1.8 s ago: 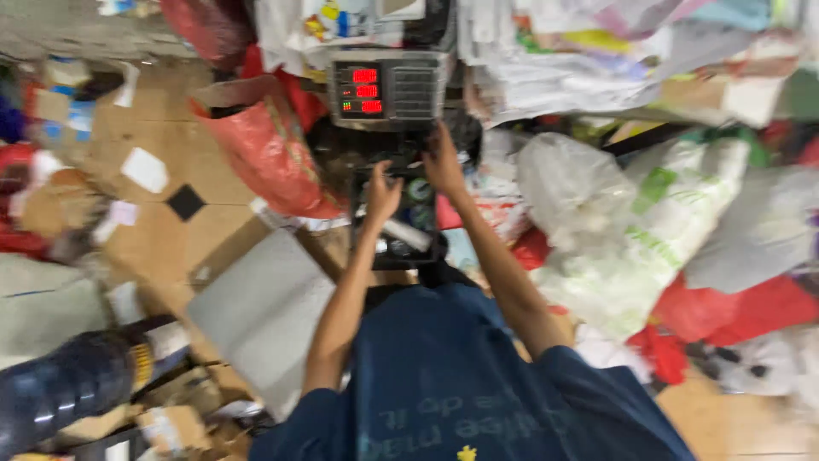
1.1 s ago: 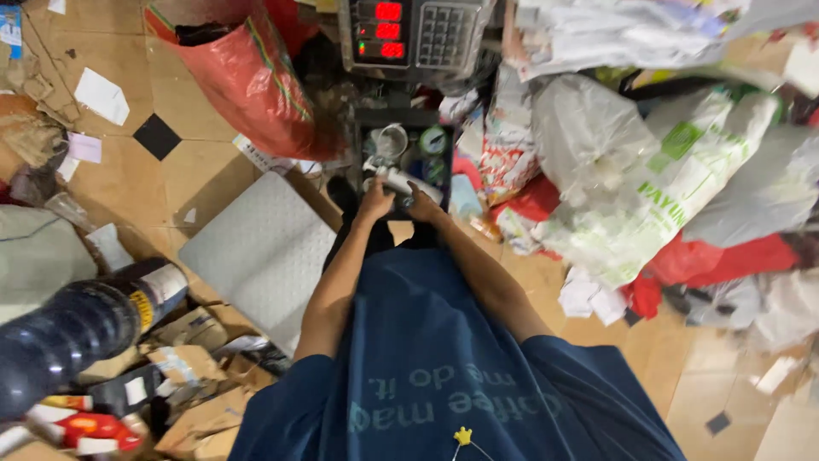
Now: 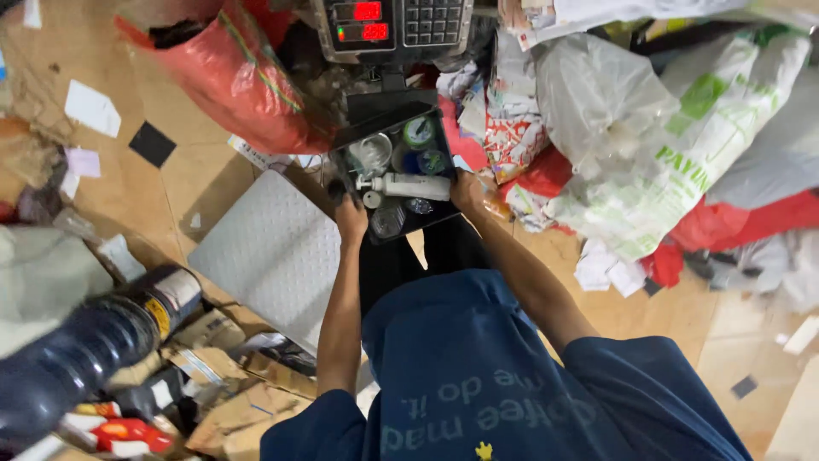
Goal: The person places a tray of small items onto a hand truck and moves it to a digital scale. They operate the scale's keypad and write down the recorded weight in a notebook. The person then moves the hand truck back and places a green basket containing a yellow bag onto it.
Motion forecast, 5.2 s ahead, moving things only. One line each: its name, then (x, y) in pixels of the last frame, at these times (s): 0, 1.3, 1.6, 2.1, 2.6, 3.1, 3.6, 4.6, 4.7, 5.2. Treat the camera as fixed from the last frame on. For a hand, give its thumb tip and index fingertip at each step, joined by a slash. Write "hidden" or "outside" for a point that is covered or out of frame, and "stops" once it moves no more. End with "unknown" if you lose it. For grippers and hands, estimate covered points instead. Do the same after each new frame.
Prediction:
black tray of small items: (398, 172) (312, 331) (311, 327) (305, 346) (323, 341) stops
gray platform hand truck: (271, 262) (271, 262) (271, 262) (271, 262) (282, 295) (289, 277) (292, 253) (294, 257) (292, 262) (314, 269)
left hand: (359, 197)/(353, 199) (344, 351)/(343, 353) (339, 352)/(342, 350) (317, 381)/(317, 388) outside (364, 421)/(371, 426) (392, 447)/(385, 454) (378, 400)/(363, 394) (377, 403)/(364, 396) (401, 402)/(392, 396)
right hand: (454, 176)/(454, 168) (293, 296)/(292, 291) (289, 297)/(286, 294) (313, 295)/(309, 298) (326, 369)/(325, 368) (354, 434)/(340, 429) (386, 387)/(370, 376) (388, 392)/(383, 381) (388, 395)/(382, 383) (412, 392)/(403, 385)

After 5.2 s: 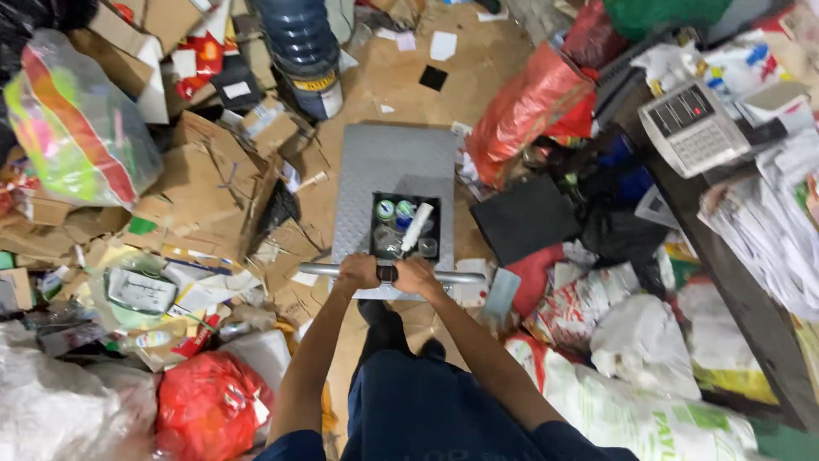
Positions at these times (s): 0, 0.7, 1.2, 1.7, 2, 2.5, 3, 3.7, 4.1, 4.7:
gray platform hand truck: (395, 207) (399, 256) (393, 312) (383, 362) (384, 405) outside outside outside outside outside
left hand: (375, 280)/(371, 272) (401, 356)/(393, 345) (376, 439)/(373, 419) outside outside outside outside outside outside outside
right hand: (398, 282)/(397, 273) (421, 356)/(420, 342) (399, 446)/(397, 424) outside outside outside outside outside outside outside

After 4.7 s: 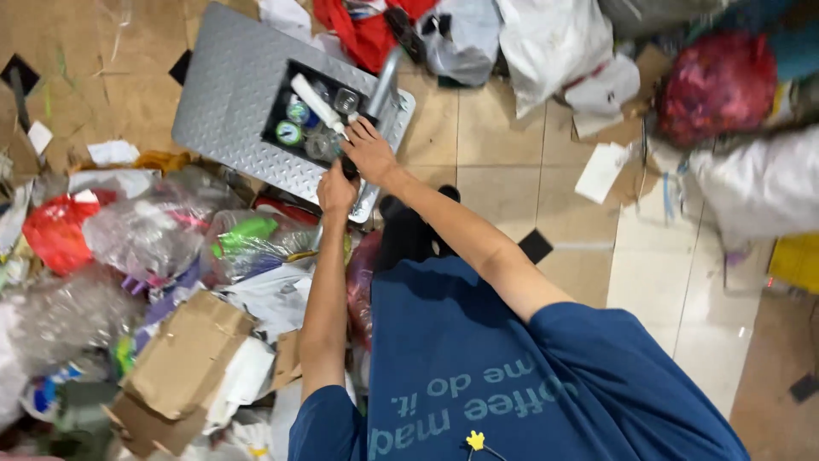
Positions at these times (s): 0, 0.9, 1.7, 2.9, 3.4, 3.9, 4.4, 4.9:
gray platform hand truck: (284, 108) (336, 180) (445, 245) (609, 323) (688, 361) (745, 382) (780, 418) outside
left hand: (355, 172)/(343, 158) (444, 232)/(428, 230) (536, 283)/(524, 277) (671, 349)/(660, 343) (721, 403)/(710, 397) (785, 424)/(771, 418) (818, 440)/(803, 434) outside
right hand: (356, 158)/(344, 142) (457, 221)/(457, 207) (545, 260)/(541, 248) (690, 334)/(684, 321) (736, 390)/(730, 375) (801, 411)/(794, 399) outside outside

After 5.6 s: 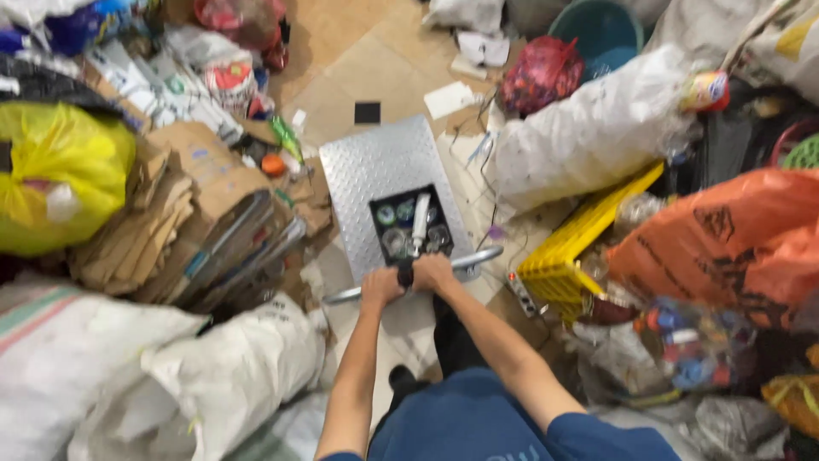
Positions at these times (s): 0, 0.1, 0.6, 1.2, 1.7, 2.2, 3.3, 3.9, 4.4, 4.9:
gray platform hand truck: (394, 202) (395, 213) (400, 287) (412, 397) outside outside outside outside outside outside
left hand: (401, 285)/(395, 280) (403, 293)/(398, 288) (398, 373)/(394, 366) outside outside outside outside outside outside outside
right hand: (418, 282)/(422, 275) (420, 290)/(424, 283) (419, 372)/(424, 365) outside outside outside outside outside outside outside

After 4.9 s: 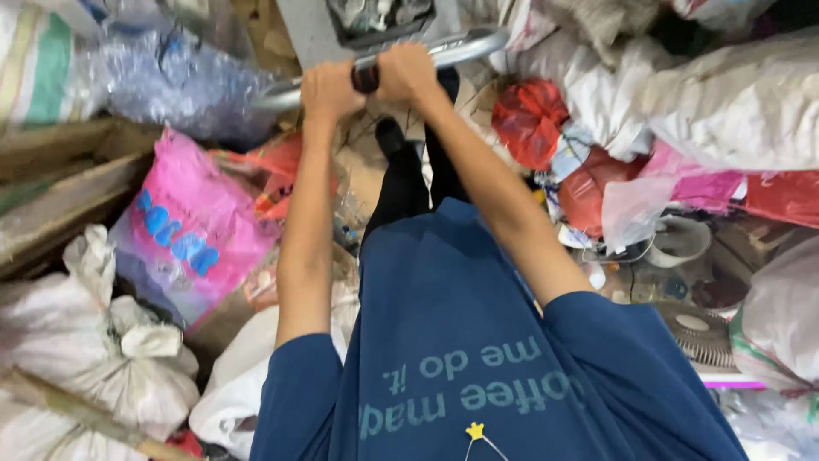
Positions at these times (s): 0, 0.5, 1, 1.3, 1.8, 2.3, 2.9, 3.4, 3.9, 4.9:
black tray of small items: (380, 15) (380, 15) (380, 15) (380, 15) (380, 15) (380, 15) (380, 15) (380, 15) (380, 15) (413, 70)
gray platform hand truck: (369, 19) (388, 77) (411, 104) (408, 112) (408, 105) (396, 111) (406, 59) (409, 54) (403, 54) (380, 18)
left hand: (360, 89)/(350, 73) (388, 134)/(380, 120) (410, 141)/(399, 124) (411, 140)/(403, 126) (405, 156)/(398, 144) (418, 190)/(409, 175) (432, 159)/(422, 148) (465, 195)/(456, 183) (472, 208)/(458, 195) (404, 124)/(379, 128)
right hand: (383, 82)/(391, 72) (415, 127)/(420, 116) (427, 135)/(435, 121) (420, 141)/(433, 124) (424, 155)/(433, 141) (433, 180)/(437, 169) (444, 159)/(456, 144) (484, 185)/(486, 171) (480, 197)/(486, 185) (468, 98)/(483, 62)

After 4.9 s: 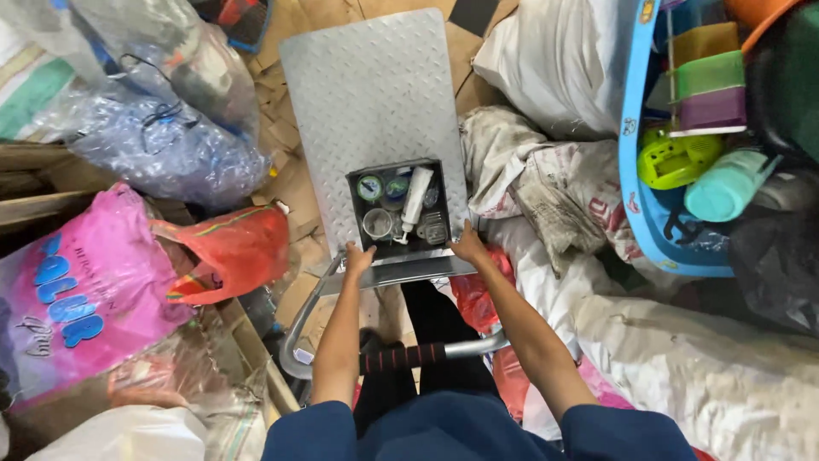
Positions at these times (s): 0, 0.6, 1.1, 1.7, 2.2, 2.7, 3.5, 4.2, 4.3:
black tray of small items: (399, 207) (401, 211) (386, 192) (546, 191) outside outside outside outside outside
left hand: (378, 244)/(352, 237) (367, 237)/(363, 239) (349, 228)/(334, 234) (428, 230)/(417, 210) outside outside outside outside outside
right hand: (447, 244)/(471, 217) (444, 245)/(454, 216) (447, 220)/(448, 194) (623, 330)/(675, 292) outside outside outside outside outside

